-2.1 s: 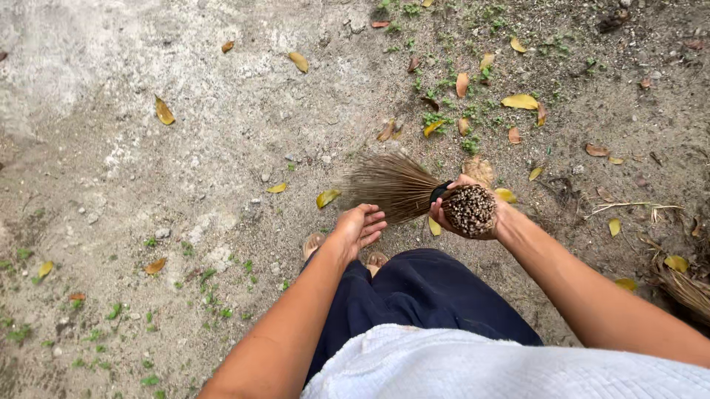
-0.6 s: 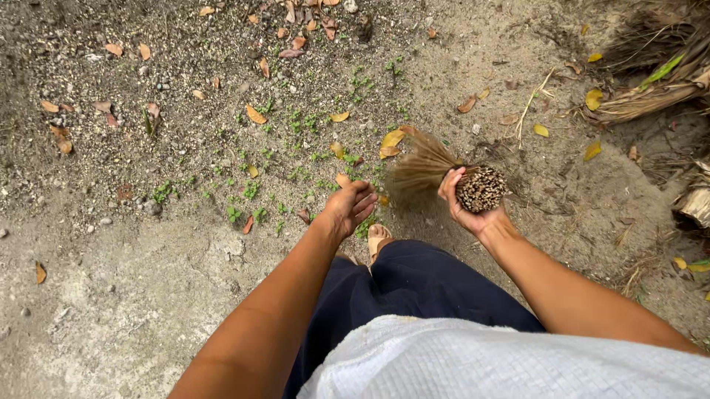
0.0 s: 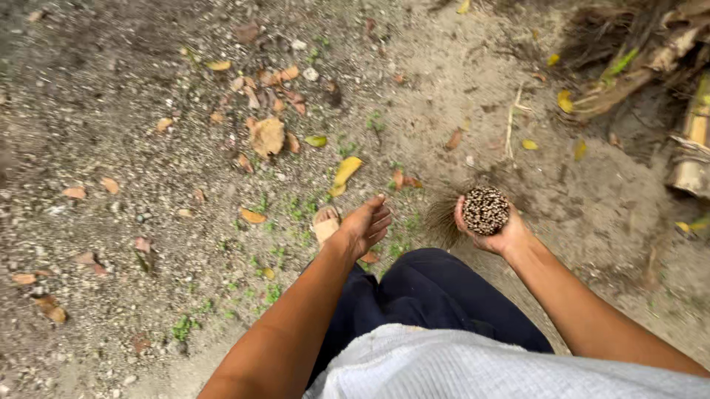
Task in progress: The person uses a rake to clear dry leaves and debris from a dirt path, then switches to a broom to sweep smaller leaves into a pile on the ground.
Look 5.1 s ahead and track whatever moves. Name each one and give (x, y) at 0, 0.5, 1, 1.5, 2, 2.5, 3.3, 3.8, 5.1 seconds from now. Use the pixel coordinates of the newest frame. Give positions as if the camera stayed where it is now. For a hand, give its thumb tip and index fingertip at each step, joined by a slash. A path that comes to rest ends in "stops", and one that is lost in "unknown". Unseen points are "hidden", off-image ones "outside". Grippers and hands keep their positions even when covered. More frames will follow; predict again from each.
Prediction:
stick broom with black band: (472, 212) (218, 37) outside outside outside outside outside outside outside
large round tan leaf: (266, 135) outside (41, 104) stops
left hand: (378, 195)/(386, 200) (279, 105)/(299, 106) (396, 8)/(411, 11) outside outside outside outside outside outside
right hand: (487, 188)/(471, 191) (275, 19)/(259, 46) outside outside outside outside outside outside outside

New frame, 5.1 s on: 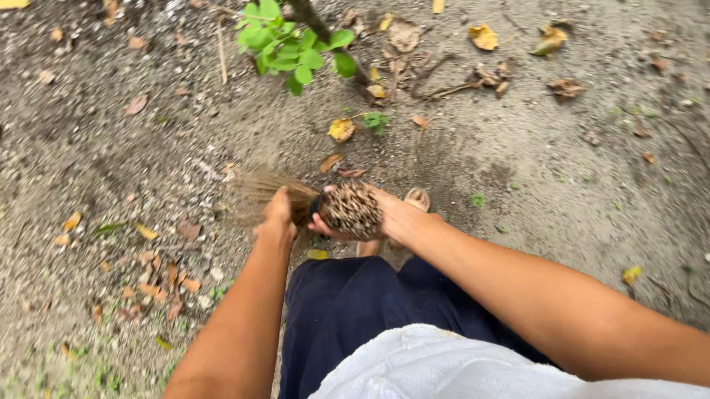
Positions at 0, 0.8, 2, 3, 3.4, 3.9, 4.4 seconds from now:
stick broom with black band: (316, 206) (553, 20) (494, 9) (621, 69) outside (684, 12) outside
left hand: (287, 186)/(296, 190) (433, 140)/(440, 149) (457, 110)/(465, 119) (502, 34)/(510, 51) outside outside outside
right hand: (333, 192)/(317, 211) (556, 30)/(523, 59) outside (654, 44)/(630, 39) outside outside/(654, 6) outside

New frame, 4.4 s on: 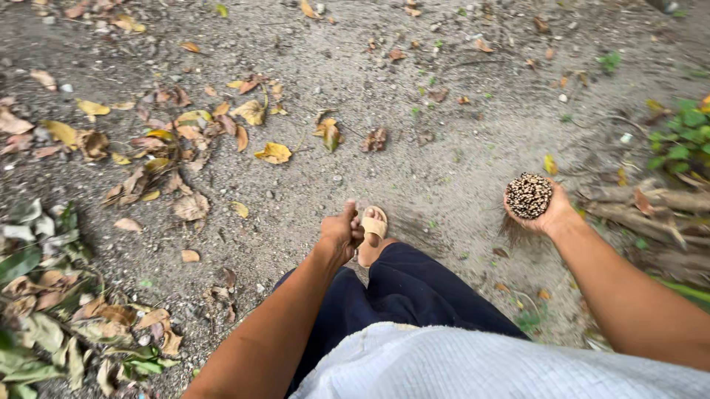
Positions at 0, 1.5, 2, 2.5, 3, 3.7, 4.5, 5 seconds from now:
stick broom with black band: (527, 202) (522, 17) (626, 9) outside outside outside outside outside
left hand: (353, 195)/(359, 212) (543, 11)/(530, 38) outside/(638, 9) outside outside outside outside outside
right hand: (537, 179)/(517, 178) (541, 42)/(522, 59) (674, 28)/(643, 56) outside outside outside outside outside

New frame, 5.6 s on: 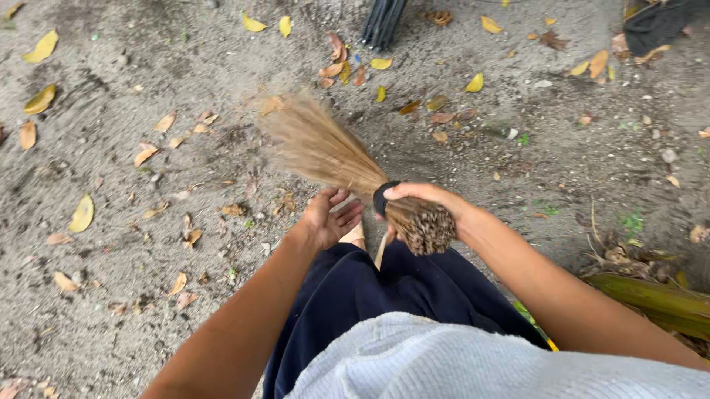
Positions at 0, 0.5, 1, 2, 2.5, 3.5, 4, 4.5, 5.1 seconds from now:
stick broom with black band: (357, 175) (566, 82) (537, 31) (507, 46) (469, 46) (531, 216) (480, 231) (432, 213) (388, 122)
left hand: (335, 189)/(351, 191) (397, 117)/(408, 118) (469, 65)/(480, 70) (488, 14)/(482, 73) (454, 38)/(446, 67) (536, 265)/(521, 258) (497, 260)/(479, 264) (451, 191)/(442, 202) (371, 90)/(386, 100)
right hand: (395, 194)/(385, 211) (568, 66)/(550, 75) (600, 29)/(569, 54) (564, 38)/(529, 67) (509, 126)/(523, 84) (559, 266)/(549, 268) (515, 266)/(502, 277) (485, 261)/(470, 274) (428, 181)/(417, 192)

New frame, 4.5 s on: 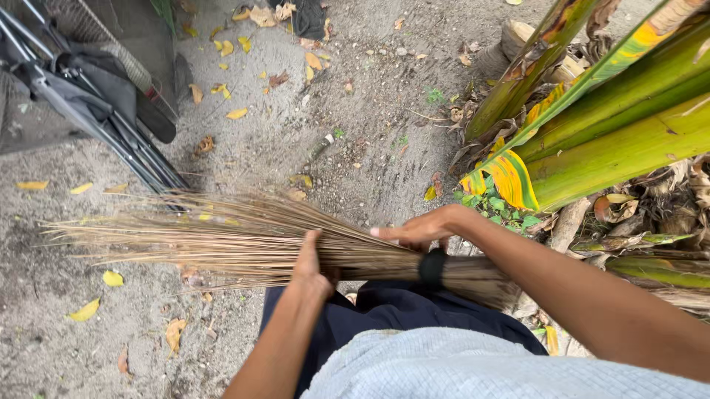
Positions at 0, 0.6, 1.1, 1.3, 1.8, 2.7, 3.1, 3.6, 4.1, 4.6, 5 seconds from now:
stick broom with black band: (327, 253) (234, 248) (282, 139) (251, 177) (257, 115) (133, 233) (81, 258) outside (85, 254) (11, 254) outside
left hand: (318, 227)/(327, 237) (203, 246)/(222, 236) (211, 268)/(219, 259) (213, 263)/(216, 255) (252, 216)/(254, 209) (193, 333)/(195, 324) (161, 385)/(166, 371) outside/(143, 367) (79, 371)/(92, 346) (49, 370)/(59, 351) outside/(58, 386)
right hand: (378, 235)/(394, 247) (288, 248)/(301, 257) (272, 150)/(284, 157) (253, 175)/(264, 182) (263, 123)/(272, 126) (134, 247)/(148, 246) (83, 221)/(124, 221) outside (58, 263)/(83, 272) (19, 221)/(56, 220) outside

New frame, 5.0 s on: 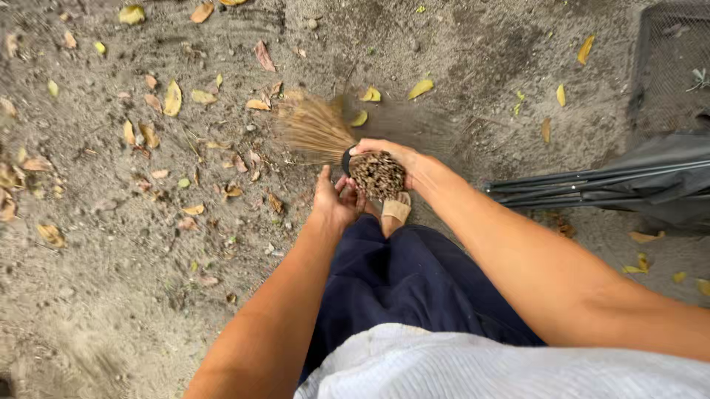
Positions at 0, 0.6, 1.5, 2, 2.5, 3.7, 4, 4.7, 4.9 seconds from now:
stick broom with black band: (344, 153) (561, 104) outside outside outside outside outside outside outside
left hand: (329, 166)/(351, 171) (404, 104)/(415, 109) outside outside/(657, 9) outside (545, 24)/(555, 27) (432, 16)/(451, 32) (226, 10)/outside outside
right hand: (358, 151)/(356, 165) (557, 102)/(552, 116) outside/(696, 23) outside outside outside outside outside outside

